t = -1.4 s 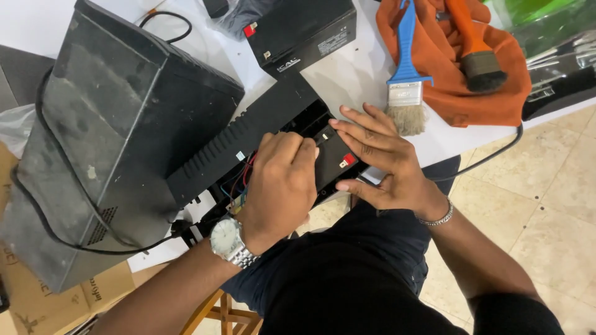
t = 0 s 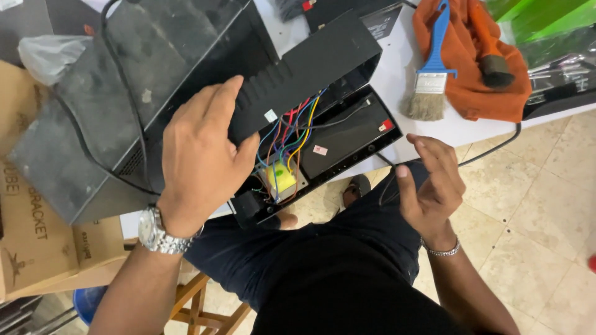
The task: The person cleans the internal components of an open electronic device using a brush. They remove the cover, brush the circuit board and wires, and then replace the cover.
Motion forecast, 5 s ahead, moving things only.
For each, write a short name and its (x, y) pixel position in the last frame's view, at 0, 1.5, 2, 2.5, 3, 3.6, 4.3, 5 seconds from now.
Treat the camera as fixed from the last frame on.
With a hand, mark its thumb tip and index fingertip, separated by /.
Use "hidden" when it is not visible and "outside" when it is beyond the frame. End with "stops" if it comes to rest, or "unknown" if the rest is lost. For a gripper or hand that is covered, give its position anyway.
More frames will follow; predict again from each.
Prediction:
black vented device cover: (284, 86) (268, 95) (259, 93) (257, 91) (262, 91) (256, 92) stops
left hand: (245, 130)/(237, 78) (257, 124)/(238, 74) (244, 126)/(228, 73) (238, 130)/(224, 69) (250, 126)/(230, 68) (245, 125)/(223, 69) (249, 123)/(228, 72) (251, 122)/(227, 72)
right hand: (401, 165)/(414, 145) (276, 167)/(287, 163) (283, 170)/(282, 164) (302, 151)/(307, 148) (296, 146)/(299, 152) (323, 149)/(321, 162) (285, 151)/(275, 143) (292, 169)/(282, 151)

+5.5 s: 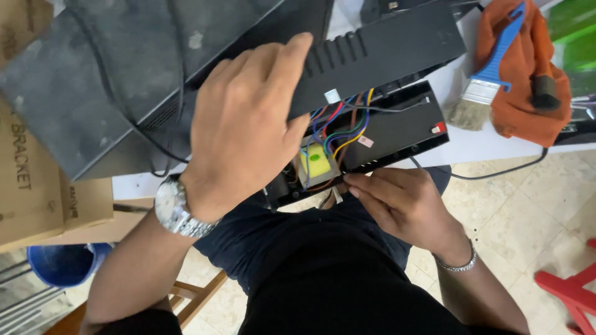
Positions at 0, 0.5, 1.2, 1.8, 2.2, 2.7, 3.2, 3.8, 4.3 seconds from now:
black vented device cover: (328, 74) (334, 80) (366, 113) (353, 122) (378, 162) (398, 196) (382, 210) (392, 210) (420, 208)
left hand: (293, 105)/(302, 38) (308, 121)/(305, 45) (328, 102)/(349, 89) (356, 215)/(330, 167) (301, 230)/(278, 201) (302, 254)/(311, 248) (311, 270)/(318, 274) (296, 262)/(315, 279) (310, 294)/(293, 262)
right hand: (355, 188)/(349, 177) (377, 174)/(375, 154) (464, 77)/(446, 12) (420, 143)/(411, 39) (436, 186)/(468, 149) (468, 207)/(478, 203) (482, 214)/(482, 221) (459, 250)/(477, 198) (435, 243)/(433, 202)

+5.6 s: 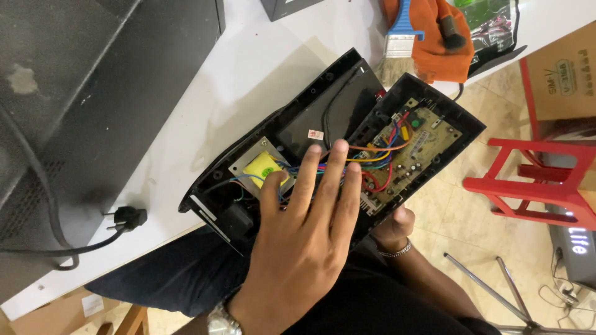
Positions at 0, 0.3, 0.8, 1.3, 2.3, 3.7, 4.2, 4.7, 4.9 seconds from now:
black vented device cover: (386, 167) (388, 169) (389, 169) (379, 165) (346, 187) (244, 93) (238, 90) (244, 81) (238, 66)
red battery lead wire: (380, 186) (380, 186) (391, 176) (369, 182) (350, 124) (312, 71) stops
left hand: (346, 209)/(353, 167) (368, 191)/(376, 172) (392, 177)/(374, 200) (371, 204)/(364, 203) (336, 166)/(301, 200) (253, 124)/(210, 34) (245, 95)/(240, 51) (257, 97)/(220, 32) (238, 126)/(205, 32)
right hand: (398, 210)/(377, 168) (393, 212)/(382, 176) (392, 216)/(385, 175) (387, 215)/(386, 169) (366, 215)/(369, 173) (362, 181)/(358, 176) (365, 163)/(360, 161) (349, 168)/(347, 162) (340, 172)/(336, 163)

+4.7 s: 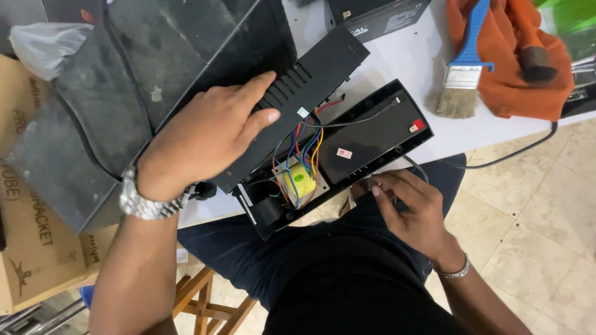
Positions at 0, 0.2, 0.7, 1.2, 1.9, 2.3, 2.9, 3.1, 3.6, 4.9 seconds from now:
red battery lead wire: (328, 105) (328, 105) (328, 105) (328, 105) (328, 105) (343, 102) (363, 97) (364, 103) hidden (356, 100)
left hand: (282, 117)/(273, 69) (275, 137)/(259, 70) (267, 126)/(264, 90) (278, 144)/(264, 120) (293, 147)/(288, 149) (337, 117)/(346, 114) (352, 100)/(326, 120) (364, 102)/(365, 100) (361, 132)/(376, 126) (295, 226)/(220, 184)
right hand: (373, 189)/(373, 183) (364, 191)/(362, 183) (365, 191)/(362, 185) (392, 182)/(384, 188) (457, 130)/(448, 170) (438, 145)/(431, 180) (431, 154)/(431, 186) (431, 153)/(432, 183) (418, 161)/(426, 189) (351, 188)/(356, 193)

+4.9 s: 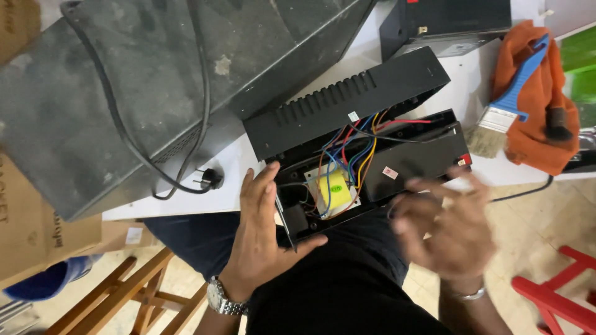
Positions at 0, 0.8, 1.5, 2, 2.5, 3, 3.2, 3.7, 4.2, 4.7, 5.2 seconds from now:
black device base with transformer: (371, 177) (373, 175) (373, 175) (367, 182) (371, 179) (379, 177) (382, 174) (392, 173) (367, 170) stops
blue-handled paintbrush: (506, 102) (568, 97) (410, 211) (394, 245) (337, 217) (414, 257) (411, 286) (523, 222) (551, 153) (528, 126) (531, 125)
left hand: (329, 239)/(273, 185) (362, 221)/(341, 205) (330, 239)/(278, 171) (332, 237)/(269, 169) (324, 232)/(269, 168) (346, 234)/(280, 162) (347, 228)/(287, 160) (372, 232)/(317, 154) (344, 224)/(293, 153) (328, 222)/(280, 152) (334, 262)/(284, 174)
right hand: (406, 213)/(404, 218) (535, 107)/(576, 106) (407, 195)/(404, 174) (386, 248)/(415, 225) (315, 221)/(315, 205) (394, 262)/(371, 249) (404, 284)/(385, 269) (489, 220)/(466, 213) (519, 156)/(588, 126) (517, 130)/(526, 124) (455, 206)/(493, 105)

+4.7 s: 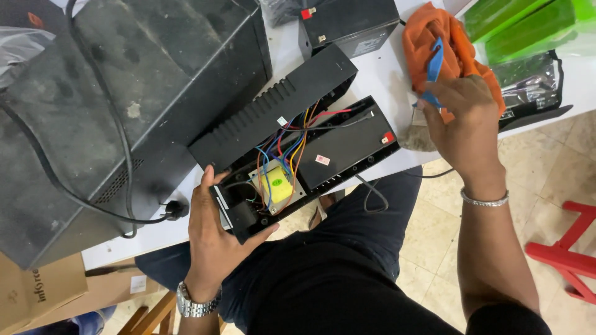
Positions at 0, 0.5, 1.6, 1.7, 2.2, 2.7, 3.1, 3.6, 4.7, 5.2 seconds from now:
black device base with transformer: (303, 169) (303, 171) (317, 174) (315, 174) (314, 179) (317, 180) (331, 176) (309, 166) (301, 176) (292, 181)
black battery with pink sticker: (343, 145) (343, 145) (357, 143) (357, 145) (360, 143) (362, 144) (367, 140) (343, 145) (326, 156) (358, 139)
red battery lead wire: (330, 113) (330, 113) hidden hidden hidden hidden hidden (339, 108) hidden (308, 118)
left hand: (276, 224)/(208, 170) (272, 257)/(196, 187) (355, 119)/(344, 133) (354, 120)/(342, 136) (354, 123)/(339, 135) (356, 121)/(343, 135) (356, 123)/(346, 140) (319, 112)/(302, 123) (283, 164)/(276, 177) (287, 167)/(269, 160)
right hand: (423, 101)/(426, 94) (386, 181)/(379, 85) (359, 172)/(364, 98) (359, 171)/(365, 98) (370, 168)/(366, 103) (362, 180)/(364, 103) (353, 173)/(364, 106) (356, 171)/(363, 103) (342, 173)/(320, 140) (394, 168)/(387, 98)

